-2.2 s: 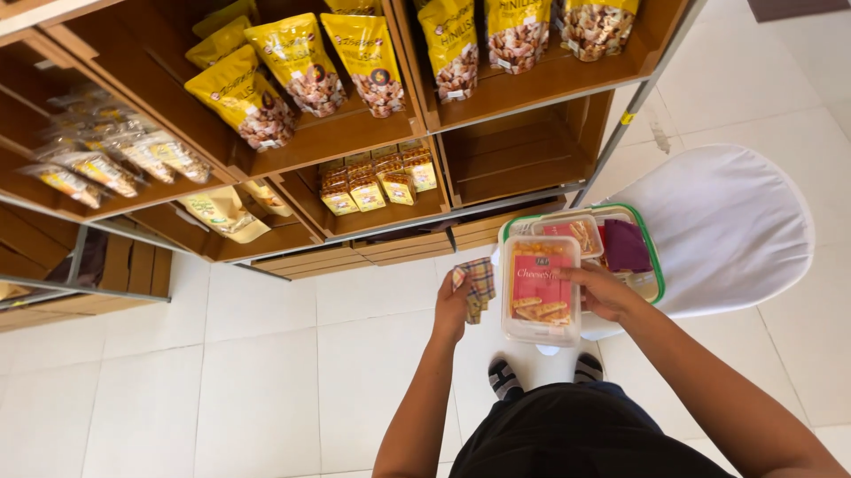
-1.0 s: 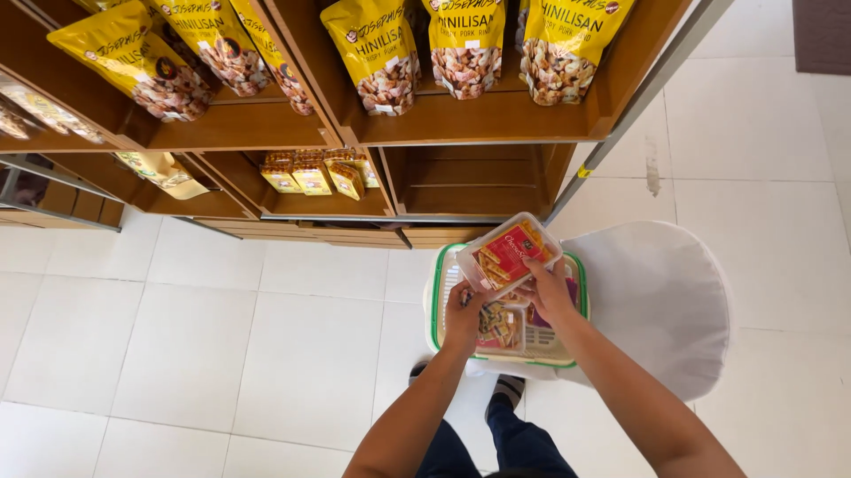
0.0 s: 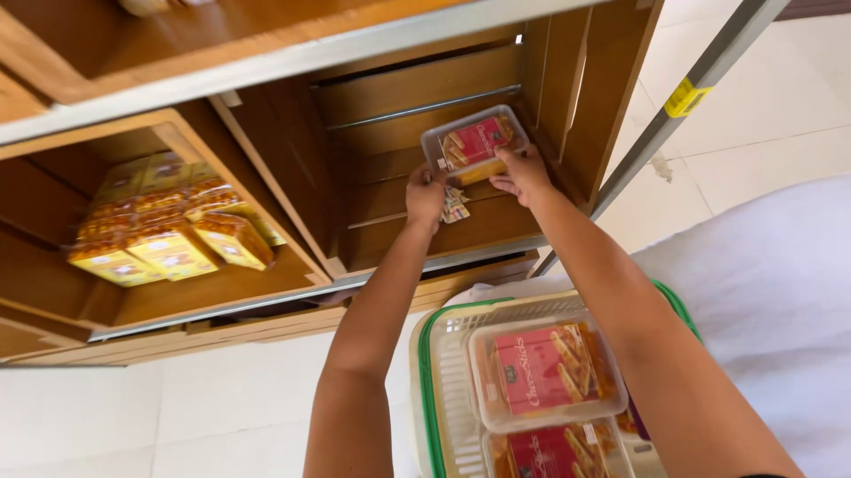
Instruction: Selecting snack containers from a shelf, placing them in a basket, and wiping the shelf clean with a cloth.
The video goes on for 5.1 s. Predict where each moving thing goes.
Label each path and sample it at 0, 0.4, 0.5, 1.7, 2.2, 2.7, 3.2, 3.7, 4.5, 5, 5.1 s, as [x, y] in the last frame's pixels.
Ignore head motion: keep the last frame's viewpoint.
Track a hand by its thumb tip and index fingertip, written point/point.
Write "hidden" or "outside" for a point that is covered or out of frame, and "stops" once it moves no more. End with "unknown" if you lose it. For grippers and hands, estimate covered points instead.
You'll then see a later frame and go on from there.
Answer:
plaid cloth: [453, 204] [455, 193] [456, 192] [437, 426] outside outside outside hidden hidden hidden hidden
clear cheese sticks tub with red label: [545, 370] [545, 370] [545, 370] [545, 370] [574, 451] outside outside hidden outside outside outside
left hand: [446, 170]/[437, 164] [447, 161]/[439, 158] [446, 160]/[440, 158] [429, 438]/[420, 401] outside/[461, 448] outside unknown
right hand: [496, 146]/[523, 144] [502, 138]/[518, 144] [504, 140]/[517, 143] [622, 413]/[634, 402] [642, 476]/[668, 467] outside outside unknown

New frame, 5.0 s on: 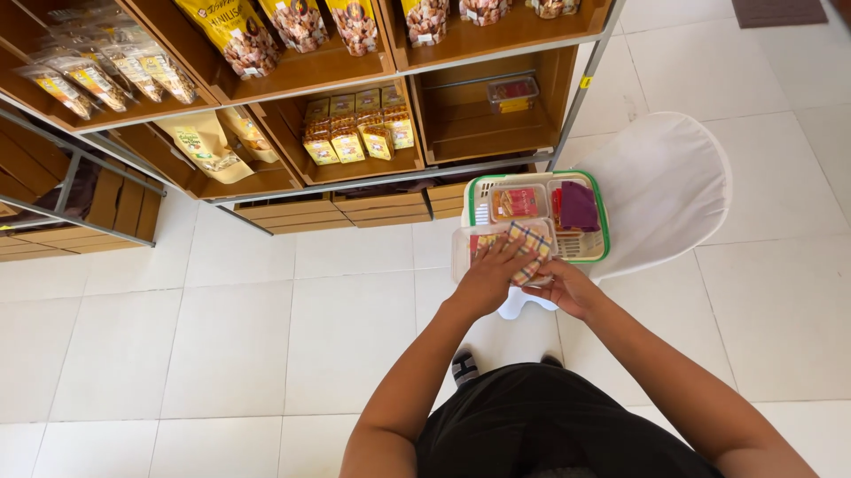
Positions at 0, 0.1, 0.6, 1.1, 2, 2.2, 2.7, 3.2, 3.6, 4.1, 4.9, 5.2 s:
plaid cloth: [527, 248] [529, 251] [509, 232] [549, 231] [488, 226] [500, 231] [467, 261] [464, 252] [503, 223] [453, 231] [486, 256] [458, 252]
clear cheese sticks tub with red label: [503, 252] [513, 254] [535, 235] [533, 228] [550, 260] [544, 277] [513, 237] [533, 241] [520, 284] [529, 246] [494, 203] [492, 212]
left hand: [502, 275]/[532, 256] [504, 268]/[536, 251] [493, 254]/[510, 229] [524, 246]/[545, 229] [477, 225]/[480, 208] [509, 231]/[507, 215] [461, 229]/[464, 229] [445, 229]/[466, 226] [509, 218]/[513, 217] [446, 222]/[452, 215] [490, 260]/[482, 240] [428, 241]/[443, 236]
right hand: [540, 268]/[532, 257] [549, 271]/[543, 257] [571, 250]/[562, 236] [570, 236]/[561, 229] [561, 218]/[553, 207] [532, 233]/[532, 218] [571, 202]/[540, 208] [568, 236]/[562, 231] [547, 266]/[540, 257] [563, 238]/[553, 243] [518, 214]/[512, 224] [526, 220]/[523, 222]

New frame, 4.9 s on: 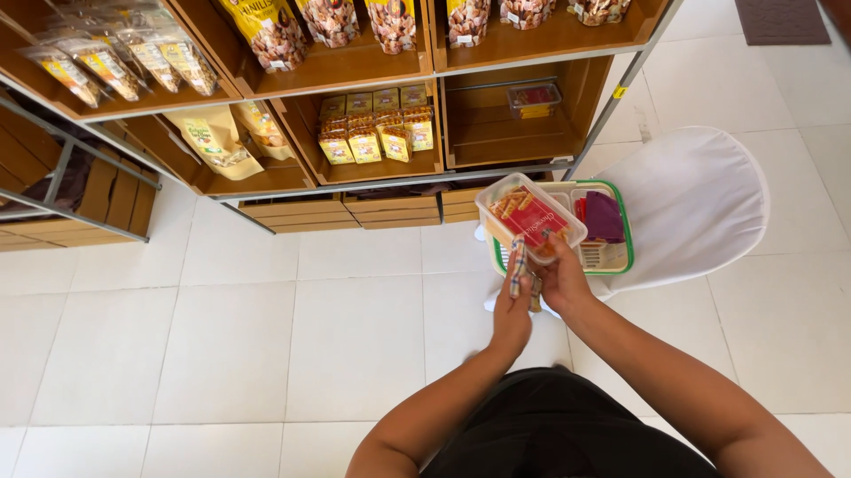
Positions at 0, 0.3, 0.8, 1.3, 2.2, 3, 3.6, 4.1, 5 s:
plaid cloth: [521, 272] [483, 266] [555, 179] [501, 206] [487, 149] [477, 126] [503, 178] [514, 231] [504, 233]
clear cheese sticks tub with red label: [531, 219] [528, 227] [562, 231] [576, 170] [499, 116] [488, 101] [482, 117] stops
left hand: [528, 277]/[516, 256] [454, 255]/[467, 249] [561, 175]/[565, 165] [497, 189]/[495, 195] [475, 131]/[473, 134] [466, 106]/[464, 114] [494, 172]/[497, 171] [517, 225]/[514, 225] [507, 230]/[498, 226]
right hand: [552, 230]/[542, 239] [559, 236]/[553, 237] [575, 227]/[572, 218] [596, 176]/[597, 172] [515, 119]/[519, 121] [508, 115]/[509, 113] [564, 184]/[561, 184] [567, 224]/[572, 216] [549, 200]/[556, 202]

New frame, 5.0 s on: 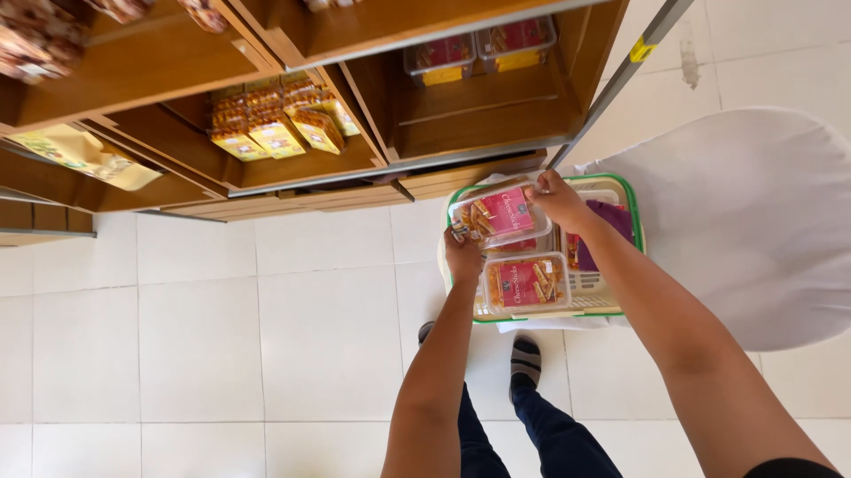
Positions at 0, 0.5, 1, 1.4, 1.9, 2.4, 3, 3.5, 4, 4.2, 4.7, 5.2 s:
plaid cloth: [465, 234] [452, 272] [453, 352] [455, 359] [456, 426] [376, 438] [241, 435] [213, 431] outside [324, 441] [291, 394] [335, 415]
clear cheese sticks tub with red label: [500, 215] [515, 251] [507, 316] [516, 322] [442, 322] [420, 323] [405, 332] [426, 343] [425, 394] [430, 372] [430, 320] [392, 306]
left hand: [468, 231]/[458, 224] [460, 273]/[451, 257] [475, 361]/[477, 332] [448, 369]/[445, 344] [437, 415]/[463, 409] [382, 471]/[398, 467] [233, 456]/[237, 441] [223, 456]/[217, 439] outside/[384, 469] [311, 458]/[335, 429] [264, 403]/[275, 362] [310, 421]/[315, 368]
right hand: [526, 189]/[538, 188] [558, 257]/[553, 236] [548, 342]/[539, 324] [573, 342]/[544, 333] [505, 341]/[468, 336] [477, 353]/[439, 339] [440, 366]/[422, 349] [465, 374]/[450, 350] [435, 426]/[436, 363] [458, 387]/[446, 356] [470, 378]/[452, 347] [402, 403]/[430, 346]

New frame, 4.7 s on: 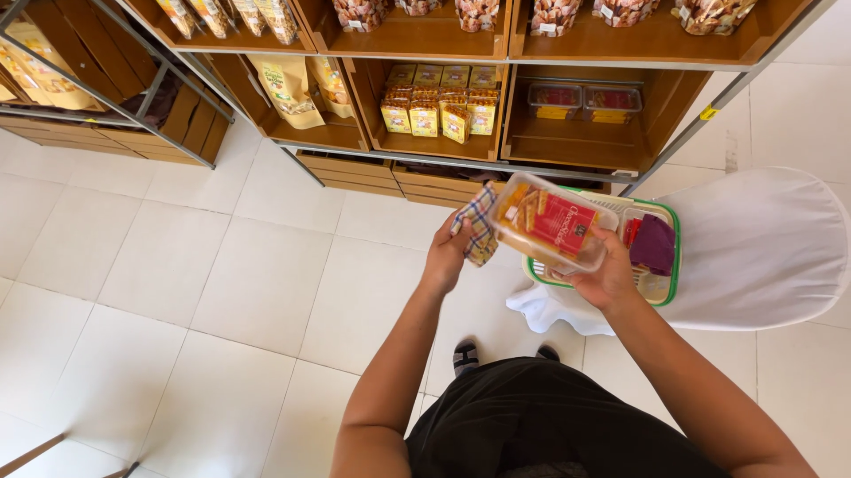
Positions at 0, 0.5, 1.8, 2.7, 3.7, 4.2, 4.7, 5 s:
plaid cloth: [479, 223] [502, 240] [528, 263] [487, 242] [500, 228] [559, 212] [563, 193] [556, 162]
clear cheese sticks tub with red label: [553, 223] [539, 200] [580, 209] [529, 245] [570, 212] [671, 158] [631, 127] [601, 112]
left hand: [467, 219]/[472, 205] [495, 232]/[493, 216] [519, 236]/[525, 233] [501, 218]/[505, 194] [497, 219]/[509, 218] [555, 199]/[559, 192] [569, 164]/[567, 167] [560, 143]/[557, 138]
right hand: [596, 226]/[577, 223] [558, 225]/[576, 206] [575, 229]/[580, 229] [556, 262]/[563, 230] [607, 243]/[591, 244] [664, 201]/[672, 199] [630, 156]/[633, 162] [609, 129]/[603, 137]

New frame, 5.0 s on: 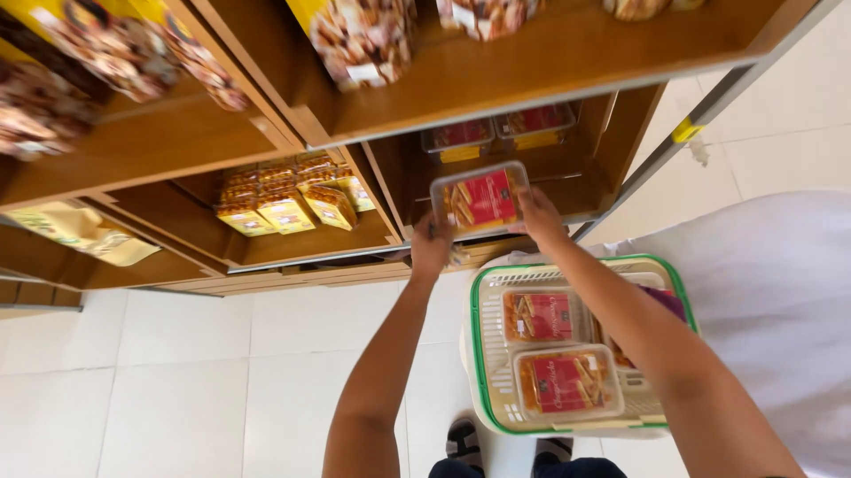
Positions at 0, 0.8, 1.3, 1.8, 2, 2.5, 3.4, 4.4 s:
plaid cloth: [455, 252] [439, 204] [434, 173] [442, 181] [442, 239] [503, 378] [498, 409] outside
clear cheese sticks tub with red label: [481, 200] [454, 168] [446, 144] [456, 168] stops
clear cheese sticks tub with red label: [568, 381] [568, 381] [568, 381] [568, 381] [568, 381] [574, 409] [574, 419] outside
left hand: [451, 225]/[447, 215] [427, 183]/[423, 175] [414, 153]/[417, 147] [430, 176]/[419, 162] [436, 241]/[406, 220] [501, 380]/[498, 367] [500, 407]/[500, 399] outside
right hand: [515, 185]/[512, 192] [492, 152]/[493, 156] [485, 129]/[487, 129] [488, 155]/[494, 149] [517, 214]/[516, 210] [609, 372]/[612, 363] [614, 424]/[630, 417] outside

